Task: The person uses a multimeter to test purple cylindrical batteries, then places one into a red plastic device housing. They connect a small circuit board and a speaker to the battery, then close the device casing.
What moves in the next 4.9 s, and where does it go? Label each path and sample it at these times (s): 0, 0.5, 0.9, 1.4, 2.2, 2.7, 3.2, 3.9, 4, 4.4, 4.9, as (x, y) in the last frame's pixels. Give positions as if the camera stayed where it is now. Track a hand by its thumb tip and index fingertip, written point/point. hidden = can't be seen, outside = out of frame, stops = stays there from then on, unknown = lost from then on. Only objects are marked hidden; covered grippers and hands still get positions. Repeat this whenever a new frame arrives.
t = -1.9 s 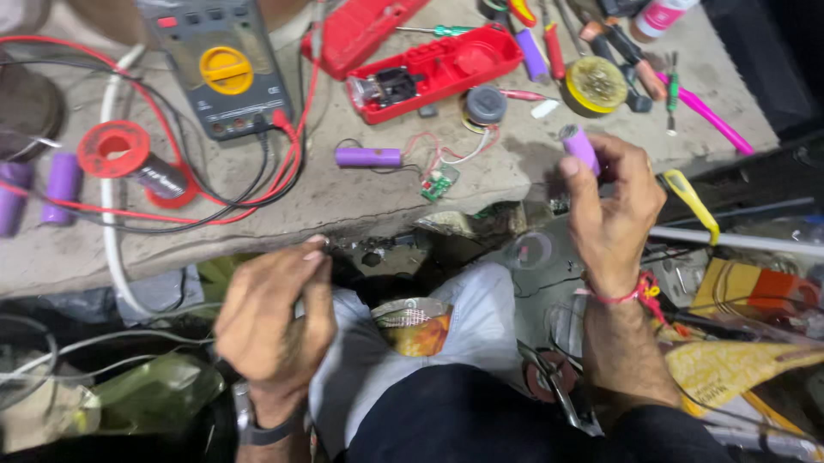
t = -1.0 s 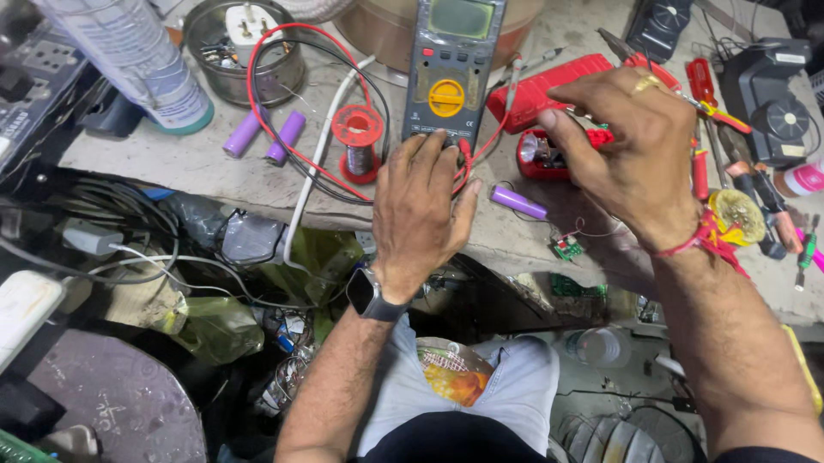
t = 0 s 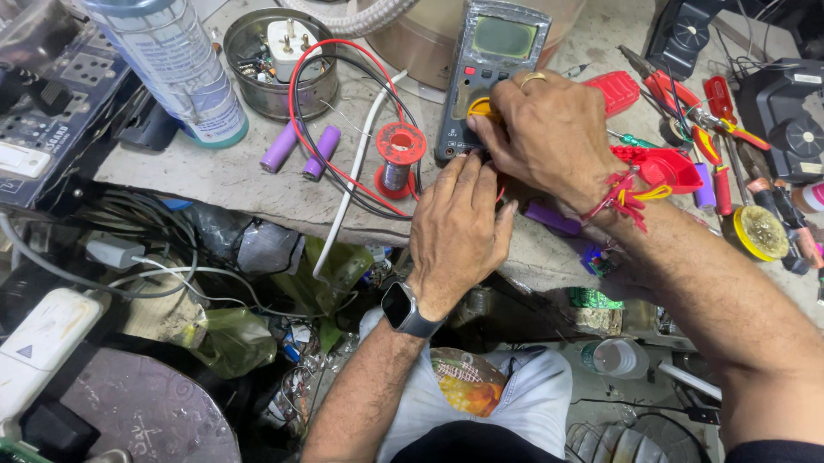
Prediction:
grey multimeter with yellow dial: (489, 87) (488, 92) (485, 91) (489, 87) (478, 84) (485, 85) (483, 87) (479, 88) (472, 86) (479, 87) (482, 85)
left hand: (511, 209)/(489, 165) (512, 208)/(491, 162) (510, 208)/(490, 161) (510, 208)/(491, 164) (375, 74)/(412, 55) (398, 51)/(401, 46) (419, 34)/(445, 6) (465, 333)/(480, 299) (485, 381)/(493, 350) (468, 396)/(475, 327) (432, 365)/(448, 273)
right hand: (479, 120)/(512, 111) (508, 79)/(535, 11) (493, 80)/(527, 11) (499, 73)/(518, 47) (493, 85)/(529, 14) (498, 80)/(543, 5) (493, 72)/(540, 2) (500, 75)/(536, 3) (499, 75)/(532, 5) (499, 72)/outside (505, 79)/(532, 1)

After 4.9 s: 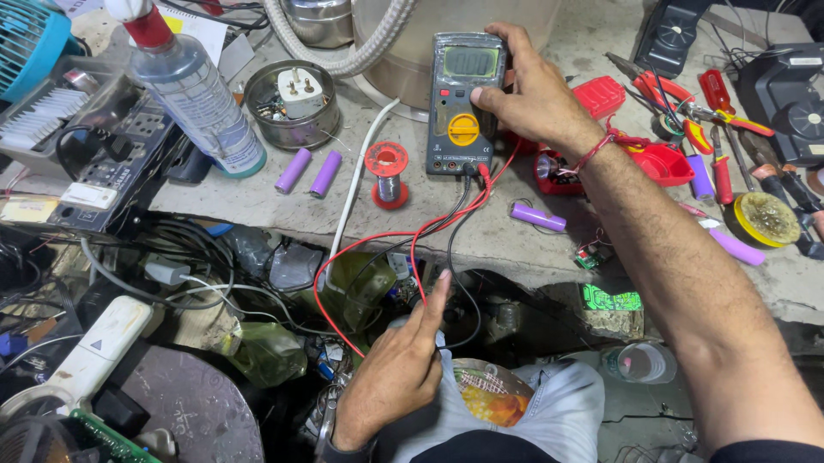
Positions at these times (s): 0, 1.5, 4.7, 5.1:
grey multimeter with yellow dial: (463, 105) (465, 135) stops
red-tipped test probe with red lead: hidden (510, 128) (398, 323) (403, 291)
black-tipped test probe with black lead: hidden hidden (771, 219) (723, 238)
left hand: (431, 357)/(434, 268) (473, 295)/(473, 263) (413, 301)/(431, 289) (429, 291)/(426, 275)
right hand: (477, 97)/(492, 30) (504, 220)/(513, 207) (802, 190)/(807, 174) (638, 276)/(669, 266)

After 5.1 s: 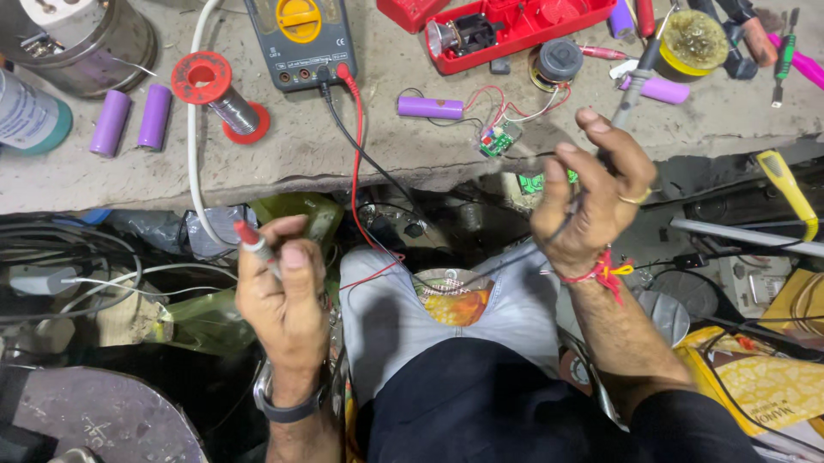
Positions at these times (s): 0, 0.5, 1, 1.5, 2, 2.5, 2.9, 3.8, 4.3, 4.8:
red-tipped test probe with red lead: (264, 253) (396, 105) (407, 112) (385, 209) (426, 249) (460, 277) (673, 246) (598, 82) (574, 86) (575, 79)
black-tipped test probe with black lead: (636, 85) (566, 130) (604, 120) (708, 141) (607, 170) (484, 254) (195, 320) (336, 141) (333, 145) (326, 150)
purple battery with soldered wires: (430, 108) (430, 108) (461, 124) stops
small green circuit board: (497, 141) (497, 141) (538, 126) (532, 139) stops
left hand: (295, 246)/(296, 223) (416, 118)/(414, 118) (394, 133)/(389, 97) (412, 199)/(392, 118) (472, 241)/(460, 185) (483, 260)/(464, 215) (265, 268)/(244, 212) (377, 136)/(361, 123) (371, 136)/(358, 129) (361, 143)/(351, 139)
right hand: (546, 158)/(575, 139) (478, 154)/(547, 133) (527, 142)/(586, 129) (686, 148)/(717, 131) (587, 177)/(614, 153) (507, 285)/(494, 238) (623, 198)/(659, 175) (542, 97)/(589, 75) (528, 96)/(573, 78) (529, 95)/(575, 78)

